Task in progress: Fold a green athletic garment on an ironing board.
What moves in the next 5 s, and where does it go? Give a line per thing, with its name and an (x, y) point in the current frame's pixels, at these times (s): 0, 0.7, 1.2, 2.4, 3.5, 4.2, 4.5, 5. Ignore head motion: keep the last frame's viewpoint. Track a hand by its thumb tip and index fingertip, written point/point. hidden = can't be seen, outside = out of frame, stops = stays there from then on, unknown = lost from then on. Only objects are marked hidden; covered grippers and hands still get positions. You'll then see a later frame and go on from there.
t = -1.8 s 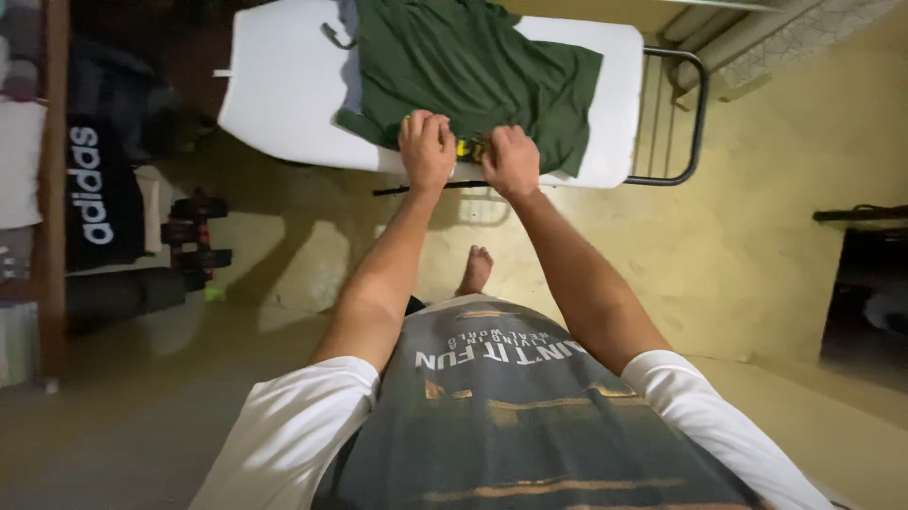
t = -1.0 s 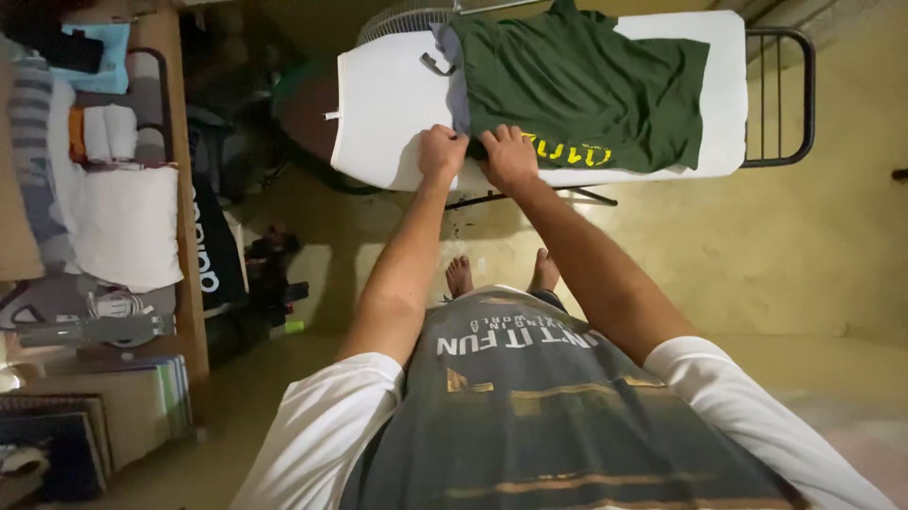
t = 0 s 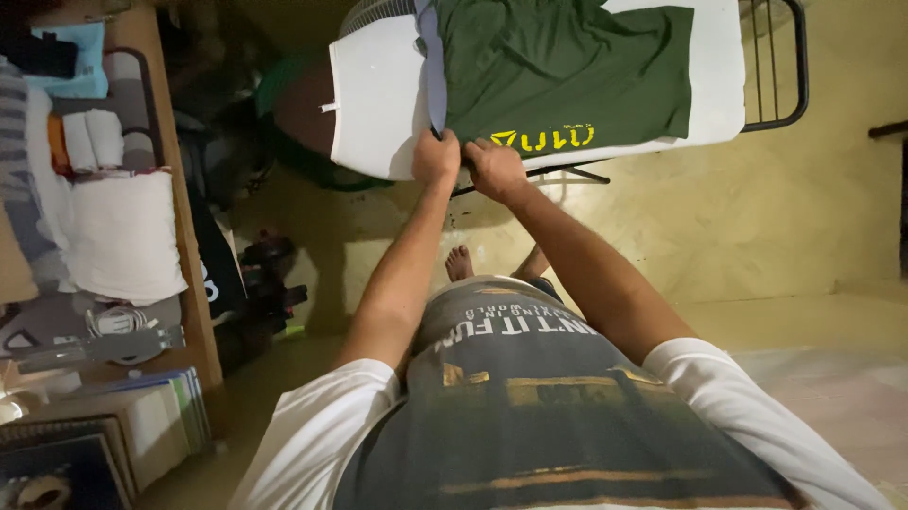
green athletic shorts: (556, 76) (565, 76) (558, 75) (568, 65) (531, 95) (533, 101) (528, 74) (543, 55)
left hand: (447, 127)/(439, 134) (529, 160)/(535, 140) (616, 150)/(615, 120) (583, 89)/(585, 69) outside/(442, 12) (463, 9)/(445, 8) outside (479, 20)/outside
right hand: (475, 164)/(472, 154) (571, 122)/(578, 118) (676, 107)/(711, 86) (637, 46)/(637, 38) outside outside/(552, 2) outside outside

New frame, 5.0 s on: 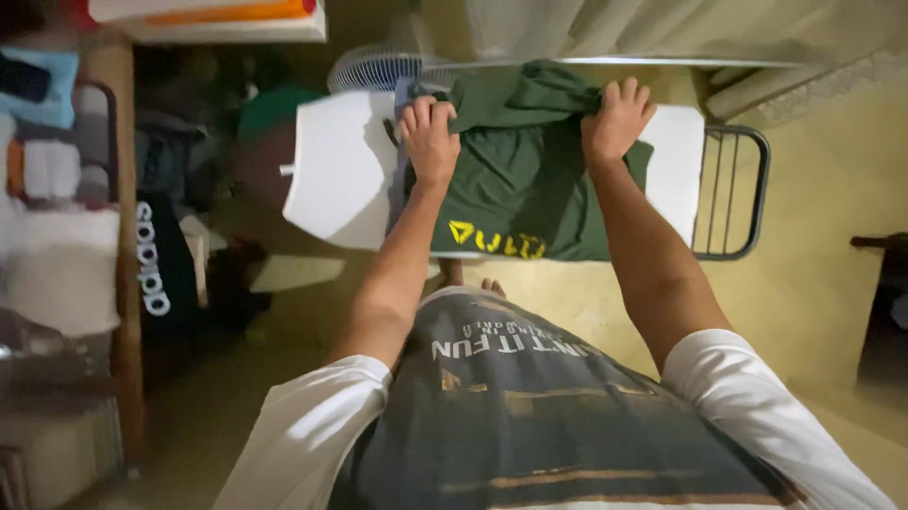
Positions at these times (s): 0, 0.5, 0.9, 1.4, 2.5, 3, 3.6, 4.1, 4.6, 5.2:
green athletic shorts: (514, 170) (523, 189) (525, 191) (525, 185) (531, 198) (526, 207) (540, 201) stops
left hand: (453, 131)/(451, 112) (464, 210)/(456, 206) (458, 177)/(456, 163) (470, 157)/(469, 148) (448, 195)/(432, 177) (449, 225)/(438, 209) (429, 172)/(422, 175) (425, 163)/(419, 163) (438, 179)/(431, 186) (424, 142)/(443, 152)
right hand: (600, 111)/(609, 95) (592, 171)/(608, 151) (583, 114)/(589, 117) (548, 106)/(551, 79) (595, 219)/(603, 219) (557, 243)/(571, 232) (472, 226)/(473, 222) (445, 203)/(449, 202) (445, 181)/(456, 175) (418, 203)/(422, 174)

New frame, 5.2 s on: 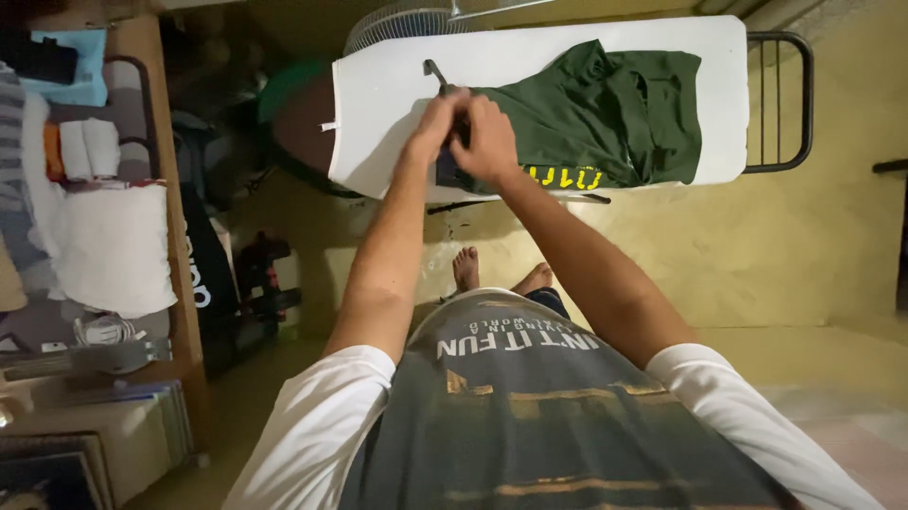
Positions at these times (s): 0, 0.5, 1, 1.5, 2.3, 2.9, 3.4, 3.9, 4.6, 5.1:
left hand: (450, 81)/(468, 94) (450, 113)/(433, 102) (461, 124)/(448, 111) (578, 146)/(576, 133) (639, 124)/(630, 120) (669, 133)/(672, 115) (684, 111)/(681, 94) (684, 147)/(674, 136) (637, 158)/(646, 143) (665, 153)/(664, 146)
right hand: (457, 134)/(460, 102) (480, 170)/(476, 152) (498, 153)/(496, 140) (609, 95)/(614, 83) (625, 70)/(630, 68) (657, 51)/(668, 50) (671, 40)/(678, 48) (694, 44)/(703, 37) (691, 131)/(704, 125) (687, 134)/(697, 132)

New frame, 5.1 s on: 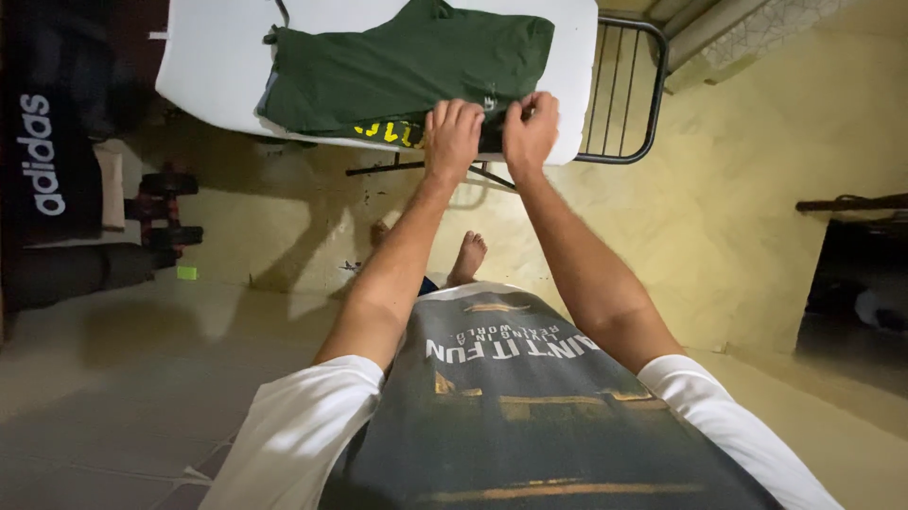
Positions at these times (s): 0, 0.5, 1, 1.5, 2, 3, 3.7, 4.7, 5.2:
left hand: (484, 120)/(480, 112) (483, 126)/(479, 120) (489, 144)/(481, 124) (384, 135)/(388, 113) (319, 127)/(321, 98) (294, 104)/(264, 66) (278, 91)/(273, 69) (274, 72)/(266, 86) (296, 38)/(266, 38)
right hand: (518, 108)/(527, 107) (498, 132)/(506, 97) (536, 134)/(546, 115) (437, 135)/(434, 124) (394, 124)/(398, 108) (371, 135)/(375, 114) (326, 122)/(325, 101) (312, 95)/(314, 91) (316, 52)/(314, 47)

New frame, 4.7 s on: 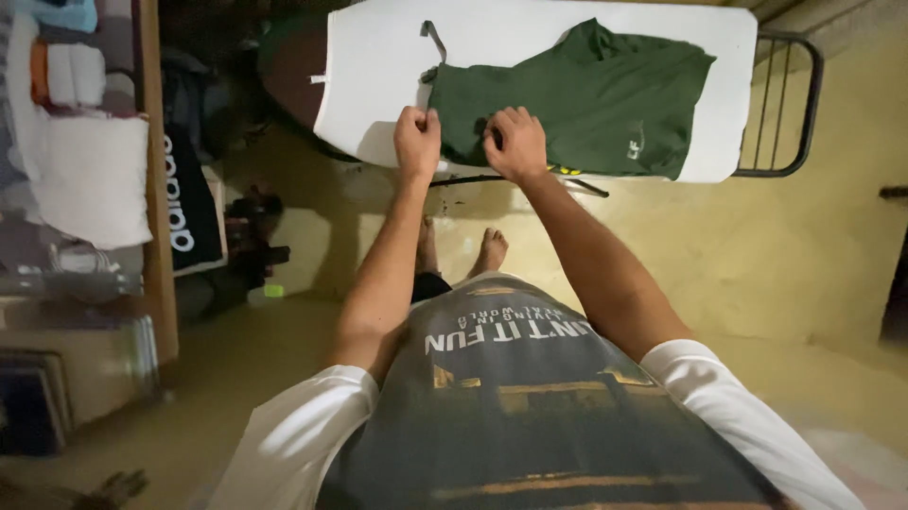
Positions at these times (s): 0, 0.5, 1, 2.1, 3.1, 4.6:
green athletic shorts: (567, 108) (564, 107) (546, 97) (481, 85) (474, 89) (482, 100)
left hand: (433, 112)/(423, 126) (458, 78)/(425, 79) (446, 60)/(421, 59) (367, 39)/(355, 47) (508, 76)/(508, 61) (495, 94)/(501, 77)
right hand: (488, 137)/(491, 133) (488, 93)/(487, 89) (450, 95)/(448, 71) (401, 87)/(396, 57) (575, 62)/(590, 44) (592, 109)/(588, 94)

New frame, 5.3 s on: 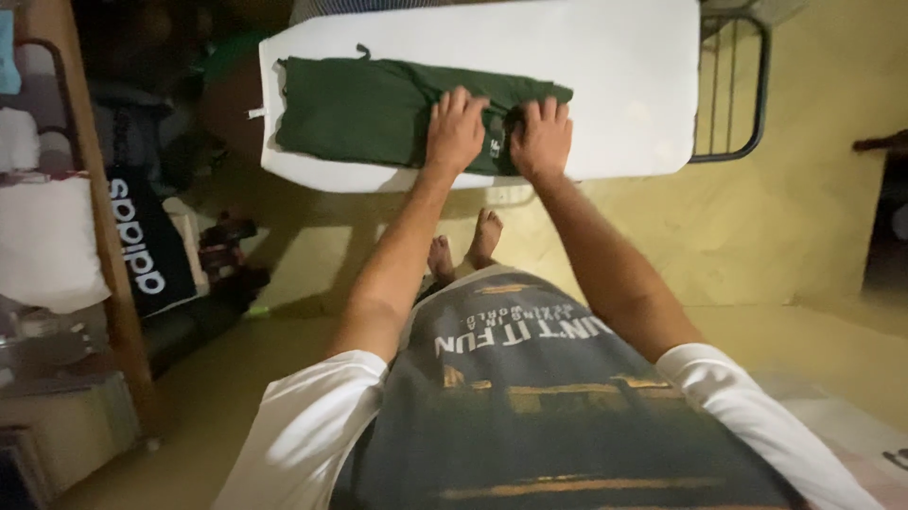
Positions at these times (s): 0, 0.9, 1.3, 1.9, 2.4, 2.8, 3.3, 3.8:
left hand: (477, 114)/(483, 97) (502, 181)/(507, 160) (524, 166)/(525, 161) (535, 177)/(536, 164) (481, 154)/(486, 146) (436, 145)/(427, 142) (362, 157)/(357, 152) (294, 117)/(271, 101)
right hand: (520, 128)/(528, 110) (527, 161)/(541, 141) (534, 156)/(556, 128) (558, 151)/(562, 136) (542, 176)/(545, 155) (518, 158)/(518, 144) (397, 164)/(391, 150) (351, 147)/(348, 134)

